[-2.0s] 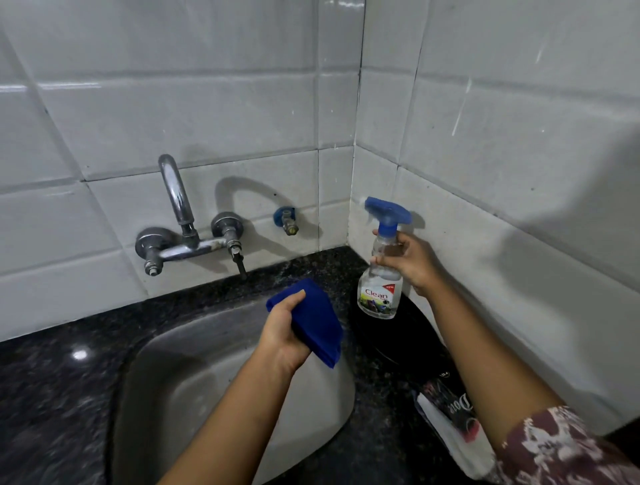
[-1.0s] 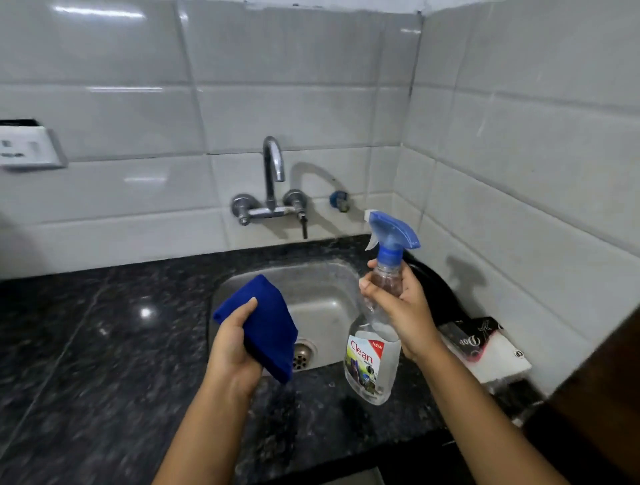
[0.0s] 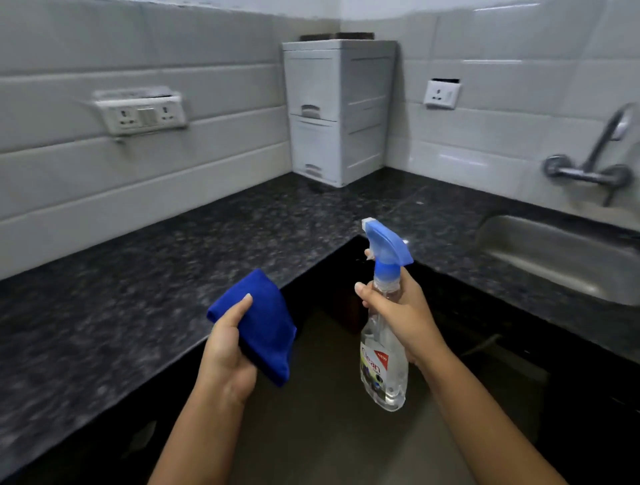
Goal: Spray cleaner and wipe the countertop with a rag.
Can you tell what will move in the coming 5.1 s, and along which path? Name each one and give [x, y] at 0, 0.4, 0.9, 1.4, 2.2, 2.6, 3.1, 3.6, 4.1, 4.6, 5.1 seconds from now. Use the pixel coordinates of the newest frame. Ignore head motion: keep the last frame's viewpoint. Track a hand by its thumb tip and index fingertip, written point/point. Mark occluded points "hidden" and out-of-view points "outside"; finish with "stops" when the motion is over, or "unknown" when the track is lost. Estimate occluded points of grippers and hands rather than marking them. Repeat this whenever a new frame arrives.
clear spray bottle with blue trigger: [385, 322] [153, 383] outside outside outside outside outside outside outside [14, 335] [18, 430]
folded blue rag: [260, 324] [48, 414] outside outside outside outside outside outside stops
left hand: [258, 296]/[263, 301] outside outside outside outside outside outside outside outside outside outside
right hand: [356, 285]/[361, 266] [113, 351]/[120, 325] outside outside outside outside outside outside outside outside outside/[8, 376]

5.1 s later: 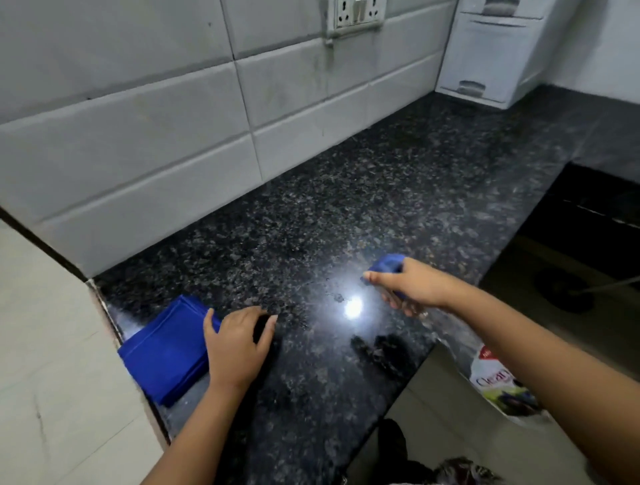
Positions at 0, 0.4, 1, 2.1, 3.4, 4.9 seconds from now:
clear spray bottle with blue trigger: [462, 345] [485, 274] [432, 178] stops
folded blue rag: [170, 350] [170, 350] [170, 350] [194, 356] [183, 310] [282, 445]
left hand: [271, 319]/[262, 316] [360, 257]/[349, 246] [380, 237]/[367, 236] [218, 336]/[204, 307] [202, 299]/[201, 274] [316, 477]/[321, 416]
right hand: [361, 274]/[385, 297] [416, 194]/[416, 216] [431, 107]/[433, 120] [277, 291]/[283, 264] [275, 288]/[280, 261] [373, 305]/[383, 278]

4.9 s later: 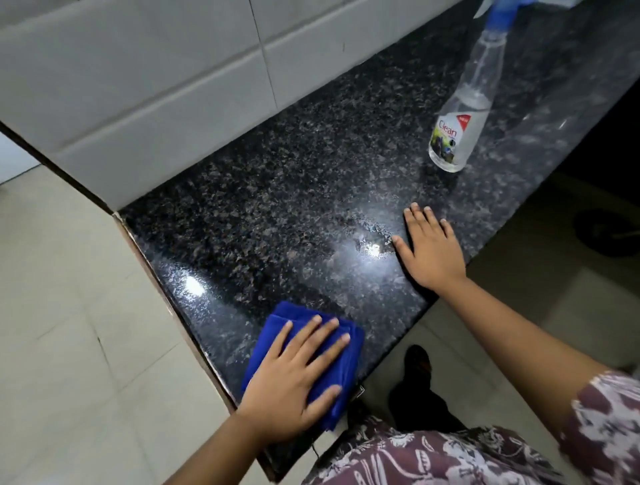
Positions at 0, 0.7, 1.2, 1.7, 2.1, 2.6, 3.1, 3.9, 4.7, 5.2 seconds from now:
folded blue rag: [305, 362] [325, 292] [286, 279] [222, 213] [183, 196] [224, 172] [247, 186] [284, 227] [354, 285] [354, 266]
left hand: [336, 385]/[342, 335] [355, 308]/[362, 270] [308, 293]/[322, 259] [249, 206]/[244, 185] [208, 186]/[199, 169] [244, 157]/[235, 142] [270, 171]/[262, 154] [310, 212]/[304, 190] [383, 298]/[399, 263] [375, 189]/[367, 178]
right hand: [397, 234]/[409, 208] [404, 232]/[409, 208] [358, 197]/[367, 175] [340, 179]/[346, 158] [339, 176]/[345, 157] [340, 177]/[344, 157] [343, 176]/[344, 160] [392, 200]/[392, 177] [430, 216]/[421, 195] [444, 198]/[441, 178]

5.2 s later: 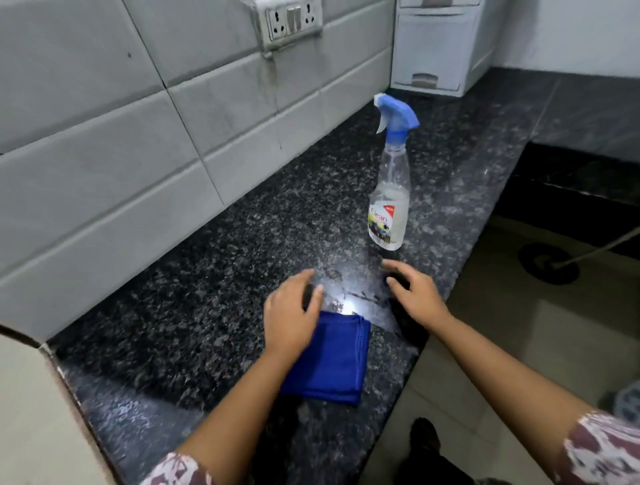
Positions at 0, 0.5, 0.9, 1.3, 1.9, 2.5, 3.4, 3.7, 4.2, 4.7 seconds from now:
clear spray bottle with blue trigger: [392, 182] [385, 179] [347, 186] [334, 202] [391, 174] [461, 230] [457, 130] [450, 113] [449, 112] [435, 127]
left hand: [320, 285]/[313, 272] [254, 263]/[231, 258] [252, 261]/[229, 254] [253, 260]/[227, 252] [253, 261]/[228, 253] [253, 260]/[231, 255] [400, 202]/[385, 187] [425, 203]/[414, 193] [419, 185]/[412, 177] [271, 284]/[263, 277]
right hand: [388, 280]/[382, 261] [360, 153]/[370, 141] [290, 167]/[298, 166] [254, 176]/[271, 192] [326, 126]/[335, 145] [380, 200]/[396, 216] [449, 58]/[446, 57] [449, 44]/[446, 56] [438, 71]/[478, 59] [331, 276]/[327, 262]

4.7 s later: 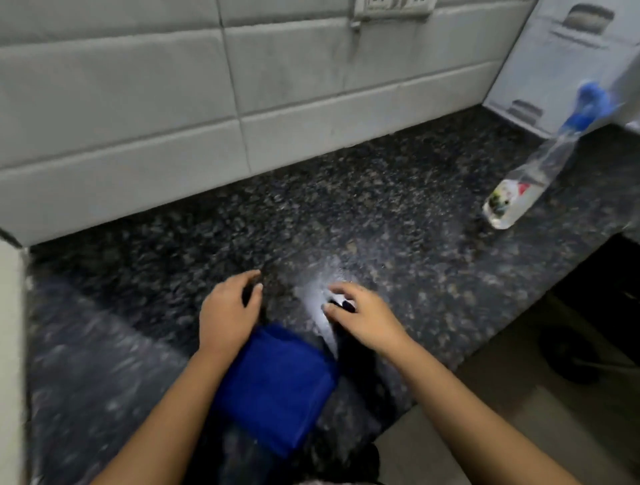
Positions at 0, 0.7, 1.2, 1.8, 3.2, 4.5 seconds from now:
folded blue rag: [275, 387] [301, 253] [296, 234] [238, 213] [283, 277] [343, 325]
left hand: [259, 284]/[255, 271] [206, 237]/[196, 223] [201, 233]/[195, 214] [201, 229]/[195, 216] [200, 230]/[192, 210] [257, 266]/[251, 243]
right hand: [323, 305]/[328, 284] [275, 247]/[289, 231] [264, 218]/[273, 199] [210, 200]/[214, 189] [251, 277]/[235, 258] [316, 334]/[301, 306]

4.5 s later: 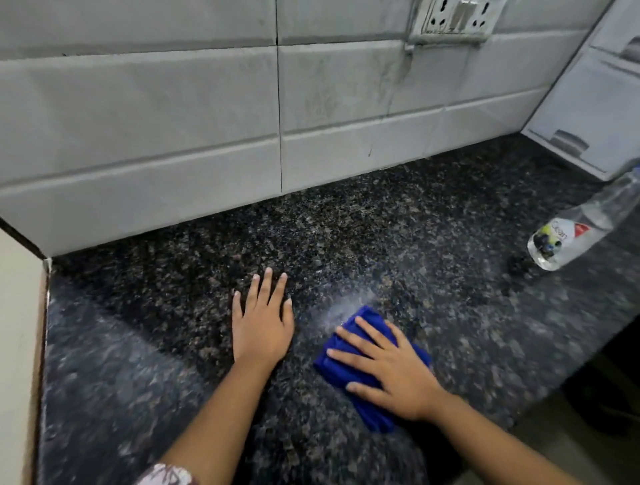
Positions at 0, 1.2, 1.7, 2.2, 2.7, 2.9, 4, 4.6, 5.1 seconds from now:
folded blue rag: [370, 366] [380, 430] [444, 354] [449, 322] [429, 267] [398, 247] [352, 200] [425, 220] [444, 228]
left hand: [285, 299]/[279, 272] [287, 299]/[278, 275] [340, 283]/[326, 260] [342, 283]/[328, 259] [346, 280]/[329, 257] [342, 283]/[326, 264] [320, 244]/[300, 228] stops
right hand: [349, 384]/[332, 349] [353, 449]/[336, 404] [415, 364]/[400, 330] [431, 337]/[409, 313] [411, 276]/[393, 255] [373, 251]/[363, 230] [333, 199]/[327, 184] [403, 222]/[396, 205] [421, 226]/[417, 209]

